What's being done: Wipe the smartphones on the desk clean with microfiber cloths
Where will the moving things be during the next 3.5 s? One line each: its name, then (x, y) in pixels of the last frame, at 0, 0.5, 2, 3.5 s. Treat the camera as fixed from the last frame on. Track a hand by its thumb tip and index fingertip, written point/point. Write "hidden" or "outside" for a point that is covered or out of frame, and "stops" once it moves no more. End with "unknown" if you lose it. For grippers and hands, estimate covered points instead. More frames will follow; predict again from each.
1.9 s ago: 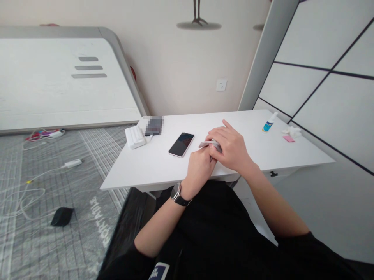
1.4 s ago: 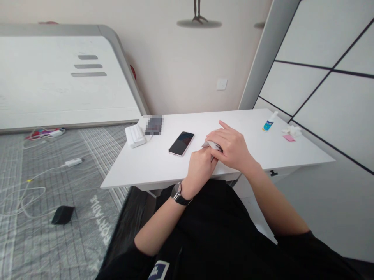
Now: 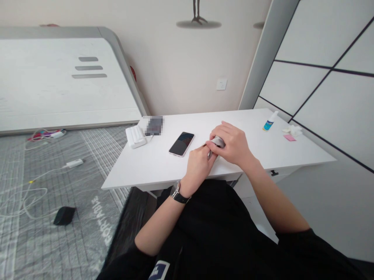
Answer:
black smartphone: (210, 149) (208, 149) (214, 147) (201, 148)
gray microfiber cloth: (217, 142) (212, 140) (220, 142) (208, 163)
left hand: (215, 149)/(213, 152) (212, 149)/(212, 152) (217, 148)/(212, 140) (196, 143)/(212, 141)
right hand: (208, 141)/(210, 142) (204, 141)/(205, 140) (235, 128)/(214, 133) (200, 174)/(197, 152)

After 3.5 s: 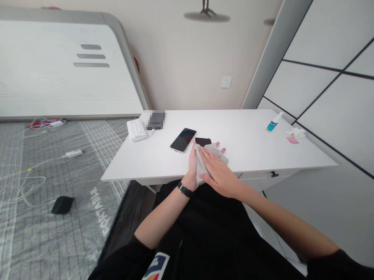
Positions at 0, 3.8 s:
gray microfiber cloth: (209, 160) (205, 171)
right hand: (201, 171)/(199, 149) (199, 181)/(200, 158)

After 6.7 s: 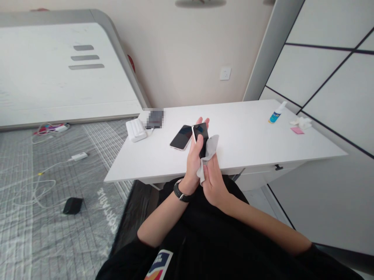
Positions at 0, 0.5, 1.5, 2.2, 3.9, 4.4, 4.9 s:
black smartphone: (201, 138) (203, 140) (203, 185) (201, 137) (207, 141) (225, 152) (226, 143)
gray microfiber cloth: (209, 153) (197, 162) (206, 145) (200, 160) hidden hidden (202, 150)
left hand: (199, 133)/(201, 119) (192, 134)/(207, 122) (195, 138)/(205, 128) (189, 131)/(204, 121) (216, 142)/(211, 118) (252, 181)/(250, 140) (231, 155)/(248, 131)
right hand: (203, 166)/(205, 144) (189, 185)/(192, 152) (199, 160)/(199, 134) (190, 186)/(190, 154) unknown

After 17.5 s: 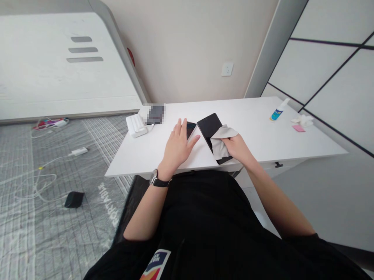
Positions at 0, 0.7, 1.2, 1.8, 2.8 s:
black smartphone: (212, 134) (214, 139) (206, 131) (210, 126) (213, 129)
smartphone with light-colored rim: (189, 129) (183, 139) (205, 148) (202, 148) (205, 158)
gray microfiber cloth: (221, 141) (229, 125) (243, 131) stops
left hand: (201, 137)/(188, 120) (184, 148)/(173, 130) (201, 159)/(201, 136) (199, 159)/(197, 139) (205, 169)/(204, 147)
right hand: (219, 135)/(214, 135) (233, 125)/(228, 124) (215, 132)/(207, 131) (214, 130)/(207, 129) (220, 152)/(212, 149)

